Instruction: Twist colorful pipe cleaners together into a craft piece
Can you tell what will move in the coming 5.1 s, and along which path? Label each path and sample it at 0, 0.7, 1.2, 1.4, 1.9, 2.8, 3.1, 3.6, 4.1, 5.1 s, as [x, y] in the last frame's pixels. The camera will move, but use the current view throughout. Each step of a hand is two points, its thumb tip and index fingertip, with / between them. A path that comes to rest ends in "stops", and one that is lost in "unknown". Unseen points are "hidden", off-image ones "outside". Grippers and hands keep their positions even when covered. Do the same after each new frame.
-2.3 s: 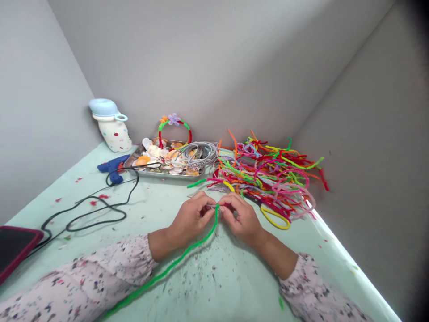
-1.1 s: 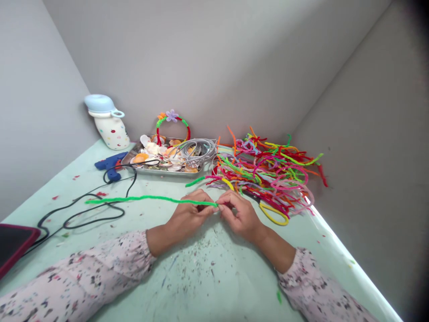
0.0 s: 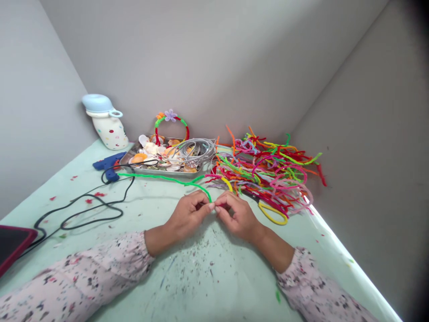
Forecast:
left hand: [215, 204]/[208, 213] [214, 205]/[208, 214] [214, 204]/[207, 213] [213, 202]/[207, 212] [212, 202]/[204, 213] [211, 204]/[202, 212] [212, 200]/[208, 209] [213, 202]/[216, 201] [213, 203]/[217, 201] [212, 202]/[215, 204]

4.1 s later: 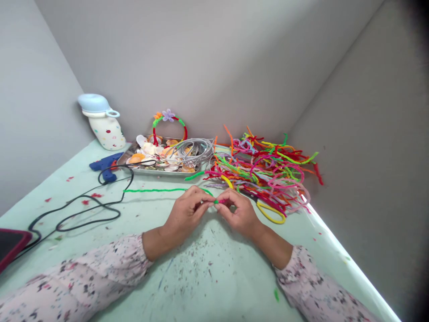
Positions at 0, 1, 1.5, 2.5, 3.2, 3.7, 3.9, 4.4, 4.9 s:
left hand: [211, 203]/[215, 201] [210, 202]/[213, 204] [210, 202]/[213, 205] [211, 203]/[213, 207] [211, 203]/[213, 208] stops

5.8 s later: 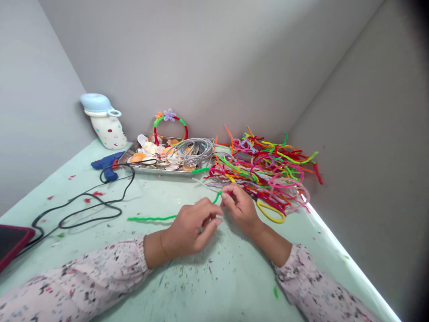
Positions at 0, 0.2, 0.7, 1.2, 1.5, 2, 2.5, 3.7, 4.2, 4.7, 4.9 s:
wire headband wrapped with green, pink and yellow pipe cleaners: [219, 195] [221, 194] [221, 198] [215, 202] [214, 202] [213, 204] [215, 205] [214, 203] stops
left hand: [217, 221]/[222, 217] [223, 237]/[225, 240] [210, 204]/[213, 204] [208, 202]/[215, 198] [209, 202]/[215, 202] [209, 205]/[214, 205] [210, 205]/[213, 205] [213, 206]/[211, 208] stops
right hand: [223, 195]/[222, 196] [227, 193]/[225, 193] [226, 196]/[224, 198] [219, 202]/[218, 204] [219, 202]/[218, 203] [219, 204]/[218, 204] [219, 204]/[218, 205] [219, 206]/[218, 207] stops

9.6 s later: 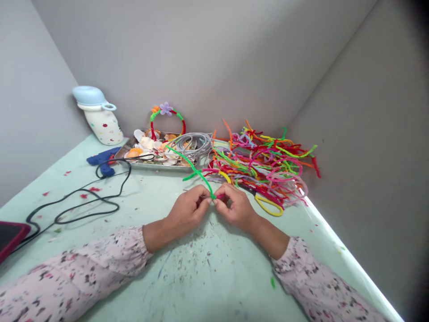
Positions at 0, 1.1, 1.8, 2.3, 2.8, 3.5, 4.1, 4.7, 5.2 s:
wire headband wrapped with green, pink and yellow pipe cleaners: [213, 197] [212, 195] [219, 188] [224, 194] [216, 203] [213, 201] [229, 185] [231, 186] [216, 195]
left hand: [209, 200]/[208, 203] [209, 201]/[208, 205] [201, 189]/[204, 187] [199, 185]/[202, 180] [204, 182]/[205, 192] [197, 176]/[200, 189] [196, 176]/[202, 184] [213, 211]/[219, 203] [211, 199]/[210, 202]
right hand: [216, 201]/[216, 200] [216, 200]/[217, 202] [252, 173]/[248, 187] [268, 164]/[263, 188] [238, 174]/[229, 175] [231, 178]/[225, 188] [244, 170]/[241, 174] [243, 171]/[240, 176] [230, 179]/[225, 186]

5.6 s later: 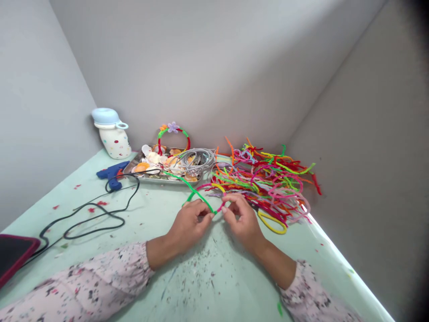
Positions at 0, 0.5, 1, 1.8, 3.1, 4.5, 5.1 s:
right hand: [224, 208]/[222, 201] [219, 217]/[212, 213] [219, 215]/[215, 214] [219, 216]/[216, 215] [219, 218]/[215, 218] stops

